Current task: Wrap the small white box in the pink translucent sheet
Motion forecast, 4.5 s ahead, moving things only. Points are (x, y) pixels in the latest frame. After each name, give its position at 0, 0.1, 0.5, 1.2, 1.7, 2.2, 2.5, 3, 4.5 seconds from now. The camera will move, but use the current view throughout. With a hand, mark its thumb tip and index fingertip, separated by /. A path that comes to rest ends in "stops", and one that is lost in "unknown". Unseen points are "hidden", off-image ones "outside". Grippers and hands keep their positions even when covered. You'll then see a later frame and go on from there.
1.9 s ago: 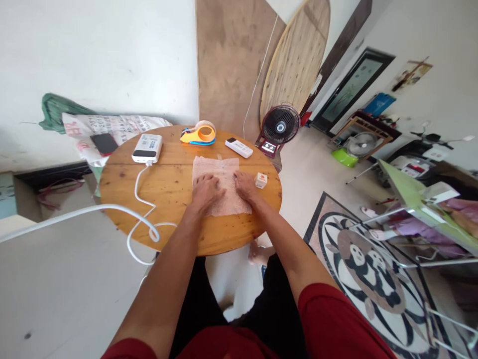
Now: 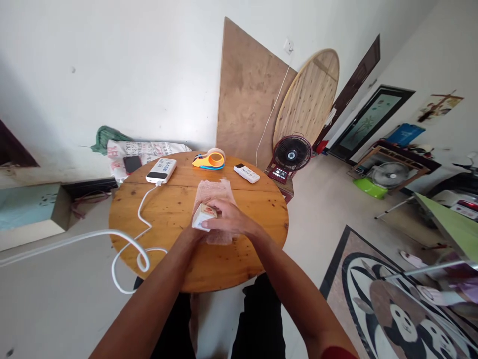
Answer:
small white box with red logo: (204, 217) (211, 210) (226, 211) stops
right hand: (206, 222)/(204, 210) (211, 214)/(210, 208) (224, 218)/(224, 208) (223, 222)/(220, 204) (233, 222)/(231, 209) (236, 236)/(232, 239) (236, 228)/(235, 234) (228, 222)/(224, 204) (238, 213)/(239, 218)

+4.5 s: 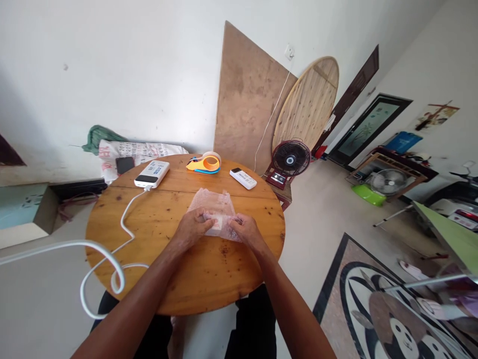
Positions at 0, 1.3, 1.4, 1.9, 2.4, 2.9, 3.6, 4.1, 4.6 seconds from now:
small white box with red logo: (216, 223) (210, 236) stops
pink translucent sheet: (214, 213) (211, 221) (210, 221) (207, 224) (205, 223) (208, 221) (217, 217) (221, 218) (223, 226)
left hand: (215, 220)/(211, 222) (211, 229)/(211, 222) (208, 228)/(208, 221) (185, 230)/(183, 222) (187, 234)/(178, 244) (201, 227)/(196, 233) (215, 233)/(216, 238) (215, 239)/(221, 242) (215, 241)/(217, 248)
right hand: (231, 222)/(233, 228) (218, 241)/(213, 236) (216, 241)/(212, 239) (216, 240)/(210, 238) (212, 242)/(205, 237) (214, 240)/(206, 236) (219, 242)/(215, 225) (225, 237)/(215, 226) (243, 228)/(240, 221)

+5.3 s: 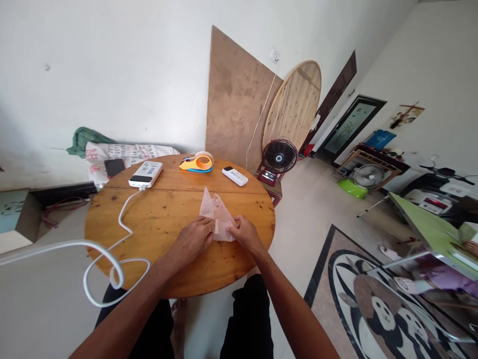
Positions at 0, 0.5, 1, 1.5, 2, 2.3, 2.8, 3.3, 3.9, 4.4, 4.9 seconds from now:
pink translucent sheet: (218, 216) (216, 215) (211, 211) (210, 210) (209, 211) (210, 211) (209, 213) (210, 213) (211, 215) stops
left hand: (211, 231)/(214, 236) (211, 231)/(212, 237) (212, 231)/(212, 238) (205, 233)/(214, 236) (208, 225)/(204, 228) (214, 221)/(205, 232) (207, 227)/(206, 229) (206, 227)/(206, 228) (207, 226)/(204, 227) (206, 227)/(205, 227) (206, 229)/(216, 216)
right hand: (229, 229)/(233, 222) (228, 222)/(228, 222) (214, 217)/(215, 219) (214, 218)/(212, 225) (219, 226)/(209, 224) (220, 225)/(210, 221) (218, 213)/(208, 208) (218, 202)/(214, 202) (220, 197)/(216, 197) (221, 205)/(217, 201) (217, 210)/(214, 209)

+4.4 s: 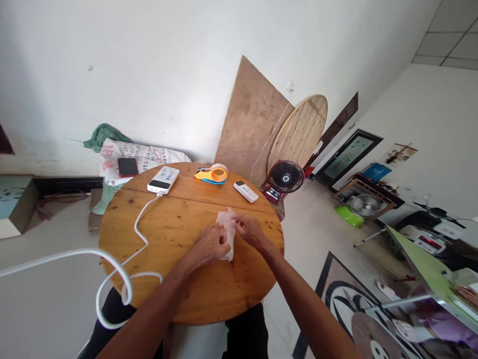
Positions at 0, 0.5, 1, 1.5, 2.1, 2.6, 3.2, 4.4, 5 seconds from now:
small white box with red logo: hidden hidden hidden hidden hidden (228, 250) (228, 253) (223, 256) (229, 263)
pink translucent sheet: (226, 232) (227, 234) (226, 231) (228, 231) (229, 227) (229, 235) (228, 247) (224, 254) (229, 257)
left hand: (223, 245)/(222, 246) (223, 248)/(233, 235) (223, 248)/(232, 240) (223, 248)/(232, 241) (224, 248)/(232, 242) (222, 245)/(218, 227) (223, 247)/(225, 237) (217, 259)/(223, 246) (233, 251)/(232, 249)

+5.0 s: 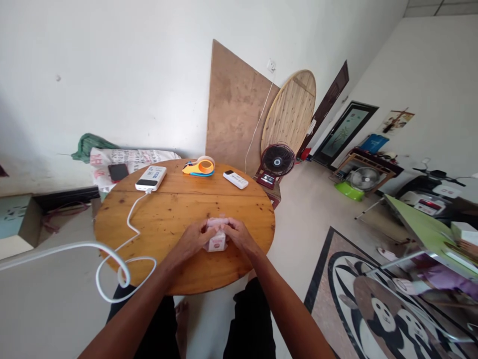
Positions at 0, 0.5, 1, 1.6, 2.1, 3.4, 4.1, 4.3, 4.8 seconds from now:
small white box with red logo: (217, 240) (216, 236) (217, 237) (217, 238) (217, 233) (215, 231) stops
left hand: (218, 229)/(219, 228) (219, 229)/(222, 219) (219, 232)/(221, 227) (219, 228)/(223, 226) (217, 227)/(221, 223) stops
right hand: (222, 226)/(220, 228) (220, 233)/(217, 222) (220, 238)/(218, 226) (222, 233)/(218, 225) (222, 228)/(218, 224) (223, 237)/(216, 226) (224, 237)/(215, 228) (227, 236)/(222, 228) (231, 234)/(225, 221)

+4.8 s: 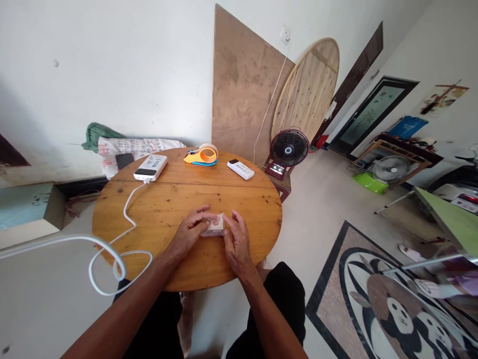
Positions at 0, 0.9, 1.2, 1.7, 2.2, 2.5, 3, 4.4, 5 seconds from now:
right hand: (228, 231)/(223, 216) (229, 218)/(228, 209) (221, 205)/(221, 198) (218, 205)/(215, 205) (218, 218)/(212, 217) (219, 220)/(213, 218) (219, 225)/(212, 221) (219, 231)/(214, 221) (221, 231)/(215, 219)

